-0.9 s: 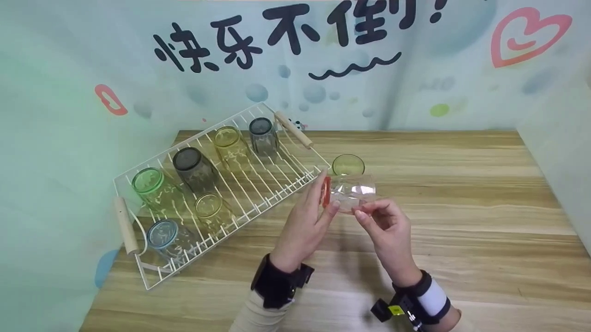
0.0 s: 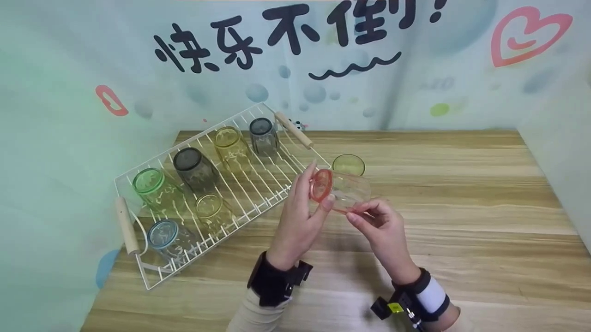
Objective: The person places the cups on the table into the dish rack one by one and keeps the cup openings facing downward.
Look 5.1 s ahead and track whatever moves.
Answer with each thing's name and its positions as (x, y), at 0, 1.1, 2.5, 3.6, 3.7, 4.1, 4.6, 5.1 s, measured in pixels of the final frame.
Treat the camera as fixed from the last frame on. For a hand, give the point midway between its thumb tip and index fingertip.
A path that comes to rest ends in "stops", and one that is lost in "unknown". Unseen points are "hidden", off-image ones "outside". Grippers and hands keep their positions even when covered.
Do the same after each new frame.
pink glass cup: (340, 192) (275, 177) (258, 185) (256, 189) stops
left hand: (323, 171) (268, 160) (254, 168) (251, 175) (250, 174) (249, 173) (253, 170) (256, 165)
right hand: (350, 207) (345, 191) (340, 179) (342, 175) (342, 175) (342, 175) (344, 173) (351, 168)

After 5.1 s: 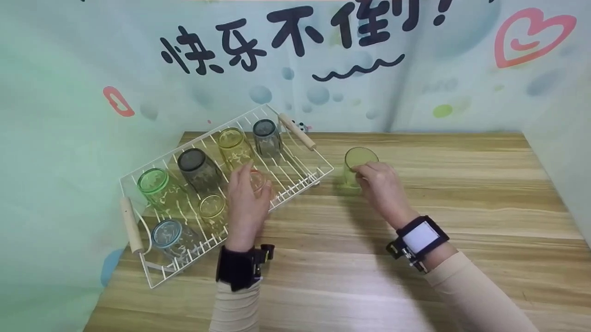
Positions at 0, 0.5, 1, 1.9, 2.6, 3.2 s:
light green glass cup: (359, 168) (364, 161) (354, 161) (349, 183) (346, 189) (342, 186)
left hand: (259, 164) (261, 157) (286, 160) (327, 168) stops
right hand: (352, 168) (360, 162) (355, 164) (361, 187) (360, 194) (353, 196)

